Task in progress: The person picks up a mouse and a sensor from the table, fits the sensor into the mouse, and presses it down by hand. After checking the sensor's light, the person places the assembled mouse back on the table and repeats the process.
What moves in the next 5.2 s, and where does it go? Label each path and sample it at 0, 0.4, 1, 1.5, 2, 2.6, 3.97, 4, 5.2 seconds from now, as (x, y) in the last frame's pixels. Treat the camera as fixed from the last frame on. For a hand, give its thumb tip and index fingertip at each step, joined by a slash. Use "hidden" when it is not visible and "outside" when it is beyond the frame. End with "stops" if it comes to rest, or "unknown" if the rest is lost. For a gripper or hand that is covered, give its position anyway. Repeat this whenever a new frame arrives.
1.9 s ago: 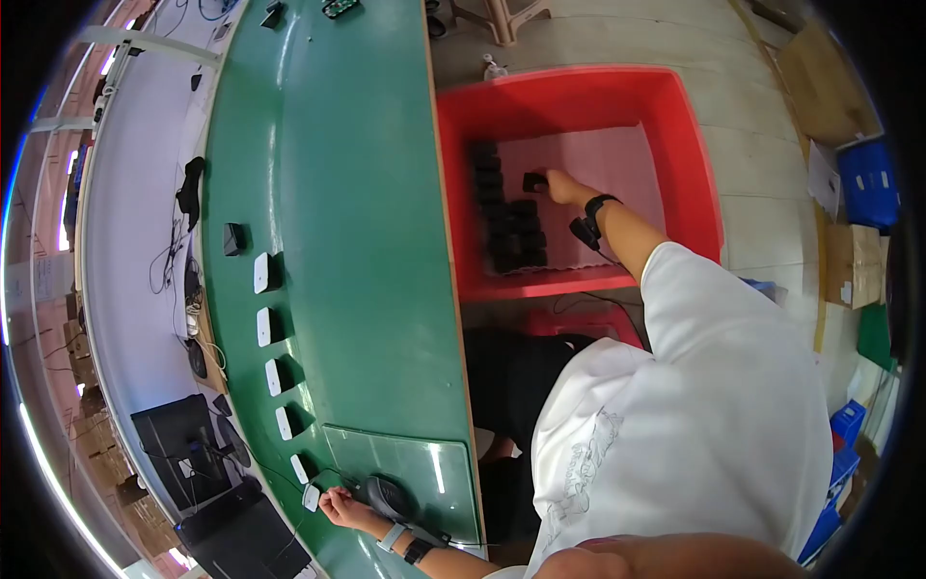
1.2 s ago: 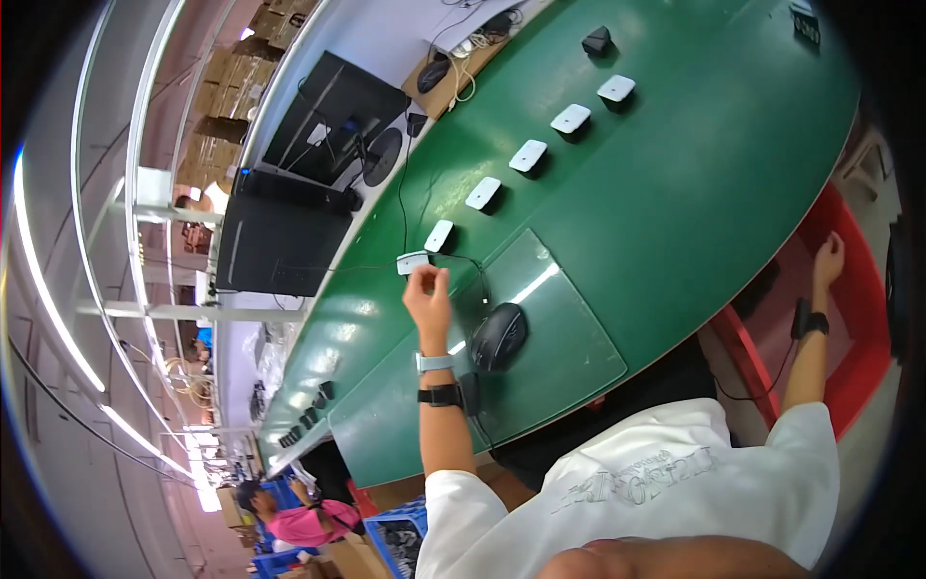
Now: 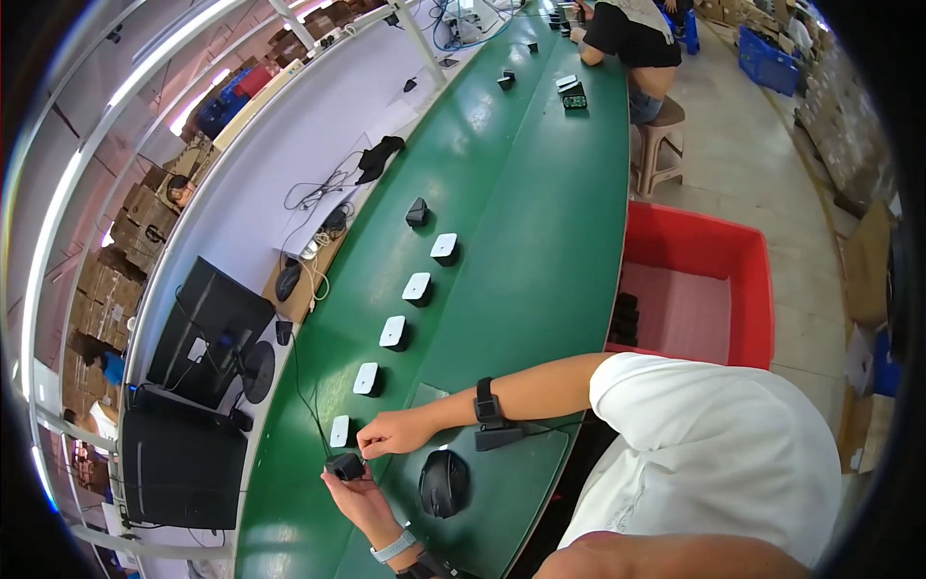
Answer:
black wireless mouse: (443, 483) (443, 483) (443, 483) (443, 483) (443, 483) (443, 483) (363, 432) (362, 432) (402, 499)
black dock with white base: (344, 468) (365, 465) (372, 477) (372, 474) (376, 471) (373, 467) (360, 460) (361, 459) (347, 480)
thin black USB cable: (360, 453) (365, 446) (376, 455) (372, 452) (367, 453) (358, 447) (338, 457) (339, 458) (328, 461)
left hand: (323, 475)/(331, 460) (370, 473)/(345, 456) (384, 481)/(356, 466) (386, 479)/(354, 461) (356, 471)/(358, 459) (352, 470)/(358, 454) (376, 464)/(349, 450) (379, 463)/(351, 450) (355, 475)/(342, 467)
right hand: (367, 459)/(371, 457) (372, 455)/(375, 452) (383, 461)/(382, 458) (383, 458)/(380, 456) (377, 456)/(375, 454) (373, 453)/(354, 449) (377, 435)/(352, 406) (378, 439)/(351, 406) (427, 494)/(385, 489)

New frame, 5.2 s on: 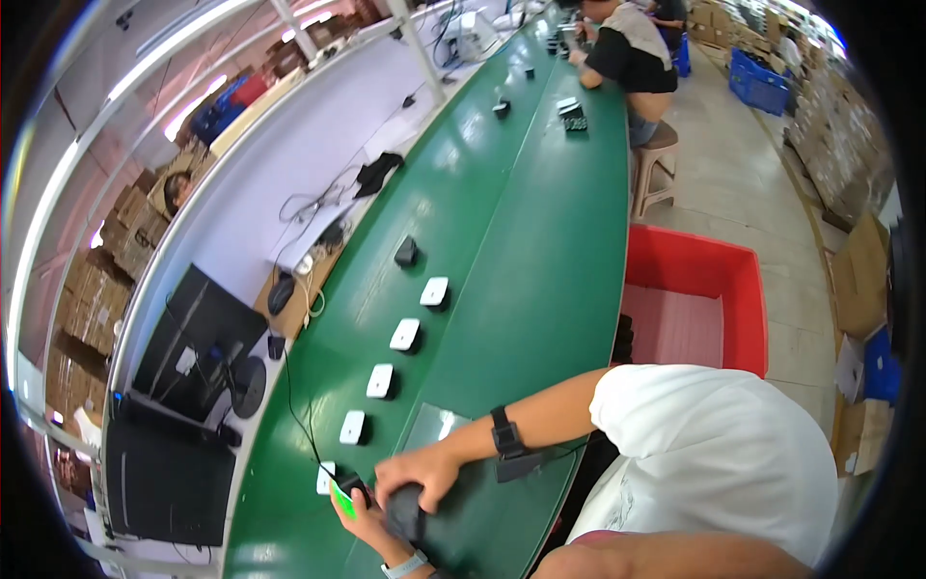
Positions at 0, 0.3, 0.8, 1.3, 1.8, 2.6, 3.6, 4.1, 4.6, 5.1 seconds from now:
black wireless mouse: (407, 514) (443, 513) stops
black dock with white base: (349, 494) (362, 486) (374, 481) (376, 480) (375, 492) (373, 475) (299, 573) stops
black dock with white base: (327, 476) (327, 476) (327, 476) (327, 476) (327, 476) (327, 476) (329, 486) (346, 486) (376, 479) (372, 486)
thin black USB cable: (328, 473) (351, 455) (369, 457) (372, 457) (372, 470) (380, 456) (372, 480) (371, 472) stops
left hand: (356, 488)/(342, 480) (361, 477)/(354, 476) (373, 476)/(370, 480) (373, 474)/(371, 477) (379, 483)/(369, 484) (398, 481)/(363, 465) (341, 487)/(319, 477) (346, 496)/(321, 476) (388, 491)/(347, 470) (388, 490)/(356, 480)
right hand: (432, 508)/(388, 503) (429, 514)/(402, 506) (384, 466)/(372, 460) (382, 464)/(375, 458) (385, 470)/(377, 466) (389, 461)/(383, 454) (371, 472)/(364, 474) (370, 465)/(365, 468) (372, 464)/(368, 464) (381, 470)/(380, 467)

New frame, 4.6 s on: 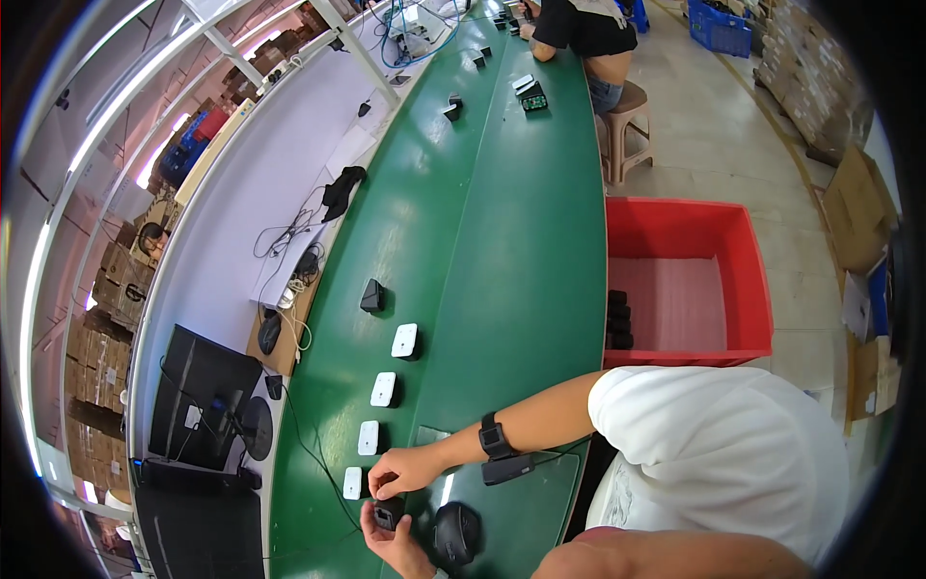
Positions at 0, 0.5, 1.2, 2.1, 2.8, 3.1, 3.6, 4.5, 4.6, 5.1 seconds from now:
black wireless mouse: (457, 533) (457, 533) (457, 533) (456, 542) (371, 480) (377, 496) (379, 514) (457, 541) (459, 532) (459, 532)
black dock with white base: (388, 512) (386, 519) (393, 517) (377, 531) (369, 519) (370, 525) (372, 523) (376, 521) (377, 518) (384, 518)
thin black USB cable: (378, 495) (382, 500) (387, 494) (351, 510) (352, 508) (360, 520) (348, 522) (365, 493) (367, 487) (384, 492)
left hand: (403, 520)/(360, 505) (403, 518)/(371, 513) (410, 514)/(376, 501) (359, 527)/(353, 510) (391, 512)/(364, 504) (405, 507)/(371, 501) (406, 508)/(388, 500) (378, 515)/(373, 513) (381, 510)/(376, 509) (388, 507)/(385, 506)
right hand: (381, 499)/(378, 498) (390, 503)/(390, 499) (400, 498)/(386, 493) (481, 531)/(435, 546) (388, 487)/(358, 461) (400, 503)/(364, 474) (411, 519)/(365, 497) (464, 542)/(436, 538) (433, 531)/(416, 522) (396, 496)/(387, 493)

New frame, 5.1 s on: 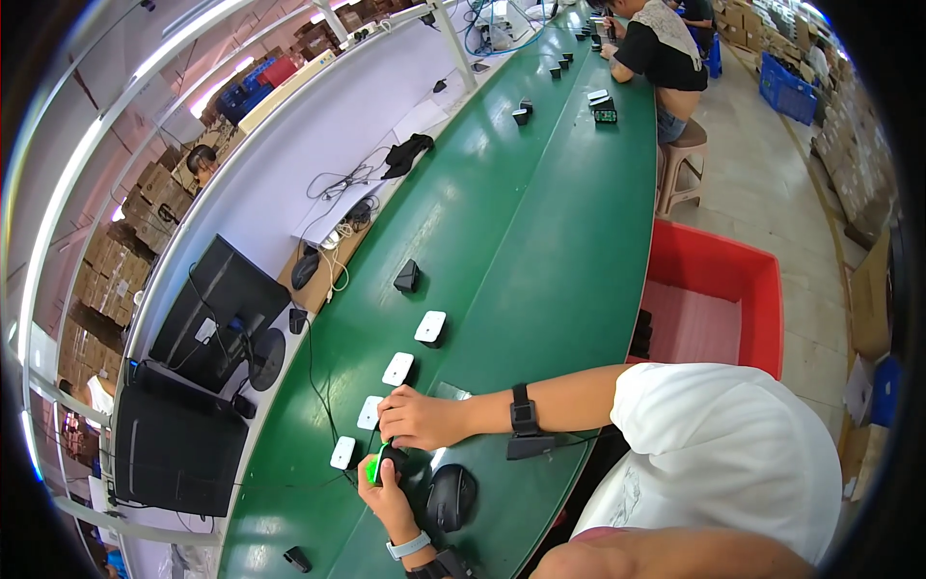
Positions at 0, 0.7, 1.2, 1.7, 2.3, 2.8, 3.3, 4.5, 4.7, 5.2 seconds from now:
black wireless mouse: (451, 496) (451, 496) (451, 496) (451, 496) (451, 496) (451, 496) (451, 496) (393, 414) (395, 416) (451, 483)
black dock with white base: (386, 462) (390, 462) (390, 451) (302, 553) stops
black dock with white base: (344, 453) (344, 453) (344, 453) (344, 453) (340, 456) (381, 467) (385, 470) (357, 469) (358, 471) (376, 463)
thin black USB cable: (388, 440) (392, 441) (391, 446) (389, 451) (393, 437) (399, 447) (396, 442) (343, 445) (344, 448) (379, 417)
left hand: (386, 458)/(382, 457) (390, 459)/(386, 459) (404, 463)/(380, 443) (305, 536)/(291, 546) (356, 458)/(335, 444) (405, 470)/(374, 462) (407, 468)/(379, 456) (351, 475)/(354, 453) (351, 474)/(352, 456) (394, 455)/(376, 442)
right hand: (398, 447)/(390, 442) (401, 448)/(394, 444) (397, 445)/(392, 439) (389, 441)/(393, 439) (398, 438)/(400, 435) (402, 448)/(406, 442) (404, 448)/(409, 441) (401, 400)/(385, 412) (403, 404)/(386, 414) (475, 475)/(431, 487)

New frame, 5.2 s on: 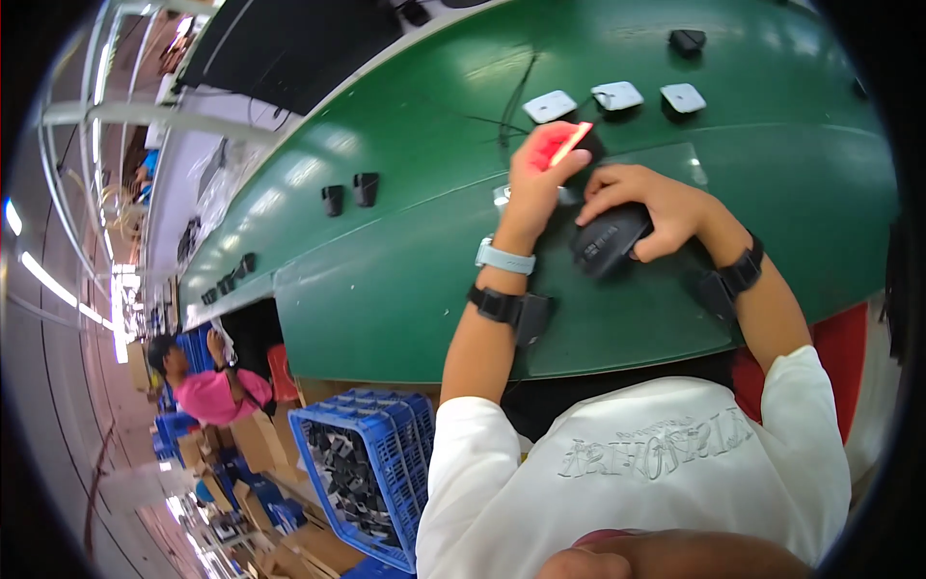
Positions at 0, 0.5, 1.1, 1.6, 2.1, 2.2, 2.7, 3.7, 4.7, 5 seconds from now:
black wireless mouse: (612, 239) (604, 256) stops
black dock with white base: (576, 146) (566, 160) (635, 167) (860, 343) (799, 310) (799, 303) hidden hidden hidden hidden
black dock with white base: (550, 107) (550, 107) (550, 107) (550, 107) (550, 107) (550, 107) (550, 107) (533, 127) (562, 167) (568, 169)
thin black USB cable: (595, 110) hidden hidden (612, 185) (612, 185) (612, 185) (612, 185) (612, 185) (601, 135) (594, 142)
left hand: (581, 157)/(571, 129) (594, 174)/(585, 143) (566, 159)/(562, 143) (531, 137)/(552, 147) (535, 156)/(544, 151) (537, 160)/(544, 152) (584, 168)/(579, 162) (561, 147)/(530, 120) (568, 174)/(554, 135) (580, 180)/(572, 138)
right hand: (644, 257)/(591, 223) (620, 154)/(612, 140) (608, 187)/(604, 137) (857, 352)/(863, 321) (794, 309)/(797, 305) (792, 300)/(794, 294) (885, 340)/(885, 334) (554, 140)/(551, 137) (602, 126)/(597, 129) (592, 149)/(594, 142)

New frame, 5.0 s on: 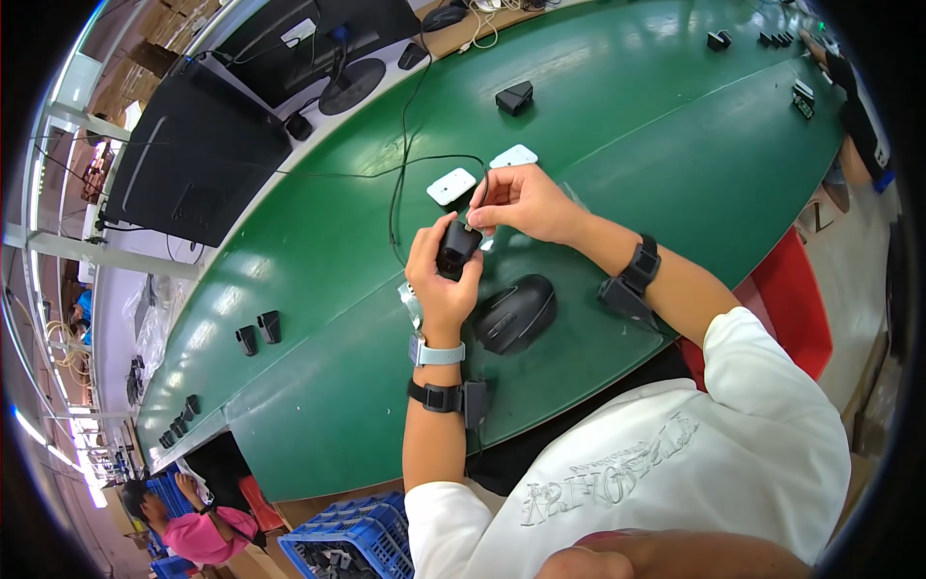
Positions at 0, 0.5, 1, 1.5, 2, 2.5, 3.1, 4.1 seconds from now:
black wireless mouse: (514, 314) (514, 314) (519, 241) (486, 193) (490, 187) (482, 208) (482, 217) (511, 294)
black dock with white base: (459, 246) (463, 233) (441, 227) (470, 226) (462, 229) (463, 241) hidden (456, 237)
thin black USB cable: (475, 213) (466, 201) (404, 214) (436, 209) (428, 212) (435, 232) hidden (473, 175)
left hand: (473, 252)/(454, 216) (482, 235)/(449, 206) (416, 234)/(422, 196) (477, 233)/(445, 202) (464, 236)/(439, 204) (484, 247)/(450, 215) (472, 250)/(447, 219) (445, 232)/(441, 232)
right hand: (474, 220)/(475, 213) (482, 227)/(475, 198) (542, 252)/(480, 236) (498, 207)/(481, 172) (504, 192)/(487, 165) (496, 237)/(480, 179) (492, 256)/(482, 186) (481, 231)/(479, 215)

